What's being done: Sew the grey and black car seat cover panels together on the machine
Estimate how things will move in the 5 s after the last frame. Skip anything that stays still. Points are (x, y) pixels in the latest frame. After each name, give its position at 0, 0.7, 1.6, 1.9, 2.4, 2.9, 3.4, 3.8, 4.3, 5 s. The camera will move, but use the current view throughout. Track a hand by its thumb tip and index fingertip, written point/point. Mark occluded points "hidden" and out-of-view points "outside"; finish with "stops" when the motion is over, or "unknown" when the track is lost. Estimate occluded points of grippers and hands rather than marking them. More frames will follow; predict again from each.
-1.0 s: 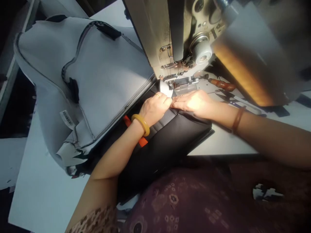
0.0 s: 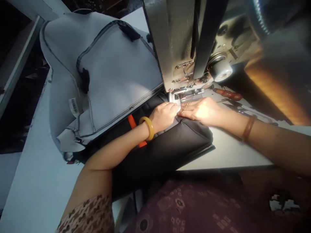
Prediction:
grey and black car seat cover: (119, 107) (112, 95) (115, 109) (117, 103) (118, 99) (118, 90) (117, 95) (119, 88) stops
left hand: (174, 110)/(176, 111) (116, 111)/(129, 99) (170, 107)/(170, 110) (171, 112)/(170, 115) (173, 109)/(172, 112) (174, 107)/(173, 110) (171, 109)/(172, 111) (176, 110)/(173, 114) (175, 105)/(172, 109) (137, 122)/(129, 107)
right hand: (184, 114)/(176, 115) (188, 118)/(176, 117) (186, 123)/(175, 117) (185, 122)/(175, 118) (184, 120)/(175, 117) (184, 122)/(173, 119) (186, 127)/(174, 122) (185, 125)/(174, 122) (181, 120)/(172, 115) (183, 129)/(173, 125)

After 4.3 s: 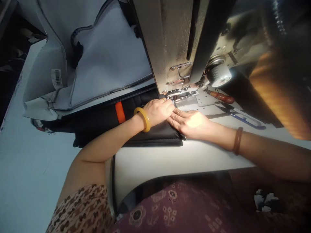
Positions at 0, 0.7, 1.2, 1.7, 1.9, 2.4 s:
grey and black car seat cover: (107, 84) (106, 87) (108, 77) (111, 75) (113, 74) (116, 74)
left hand: (169, 107)/(166, 110) (129, 124)/(120, 108) (161, 106)/(168, 98) (166, 111)/(168, 110) (170, 112)/(168, 113) unknown
right hand: (175, 122)/(166, 117) (177, 132)/(167, 127) (170, 133)/(164, 126) (170, 131)/(167, 128) (172, 128)/(172, 131) (172, 124)/(171, 128)

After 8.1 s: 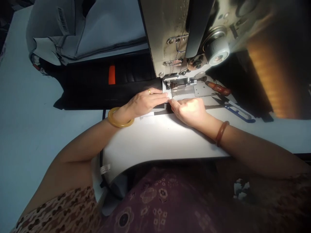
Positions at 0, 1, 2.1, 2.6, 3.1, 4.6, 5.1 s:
grey and black car seat cover: (104, 49) (99, 38) (98, 37) (90, 27) (53, 73) (30, 134) (21, 134)
blue-handled thread snips: (237, 111) (237, 111) (237, 111) (237, 111) (237, 111) (232, 109) (138, 126)
left hand: (159, 100)/(169, 100) (163, 98)/(167, 95) (164, 94)/(165, 92) (157, 81)/(160, 80) (83, 107)/(90, 108) (121, 127)/(121, 123) (117, 126)/(112, 124)
right hand: (175, 103)/(172, 102) (174, 101)/(173, 92) (175, 101)/(175, 92) (178, 98)/(179, 91) (176, 103)/(178, 96) (238, 109)/(231, 103) (137, 129)/(150, 124)

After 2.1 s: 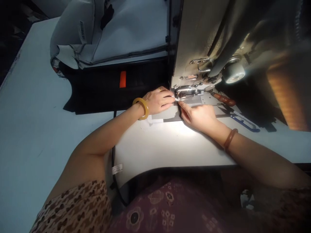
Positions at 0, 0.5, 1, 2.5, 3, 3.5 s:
grey and black car seat cover: (117, 52) (110, 44) (71, 81) (46, 140) (36, 139) (47, 134)
blue-handled thread snips: (243, 121) (243, 121) (243, 121) (237, 117) (152, 129) hidden
left hand: (172, 103)/(172, 101) (167, 91)/(168, 90) (93, 113)/(98, 114) (133, 134)/(133, 130) (130, 133)/(126, 131) (22, 160)/(18, 162)
right hand: (182, 109)/(181, 101) (185, 107)/(185, 100) (183, 112)/(184, 105) (244, 119)/(236, 114) (150, 136)/(159, 132) (163, 130)/(171, 127)

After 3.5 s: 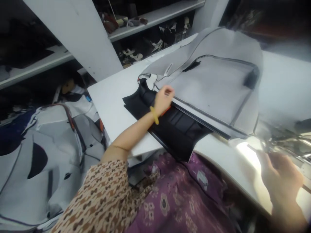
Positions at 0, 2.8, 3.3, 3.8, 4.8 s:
grey and black car seat cover: (197, 94) (194, 75) (186, 91) (186, 94) (207, 109)
right hand: (258, 153)/(257, 157) (275, 109)/(270, 114) (225, 146)/(232, 156) (231, 141)/(243, 137) (260, 124)/(298, 124)

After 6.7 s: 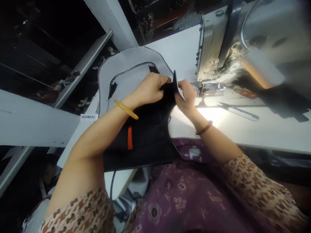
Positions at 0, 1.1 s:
grey and black car seat cover: (138, 113) (137, 98)
left hand: (162, 90)/(165, 90) (165, 108)/(163, 103)

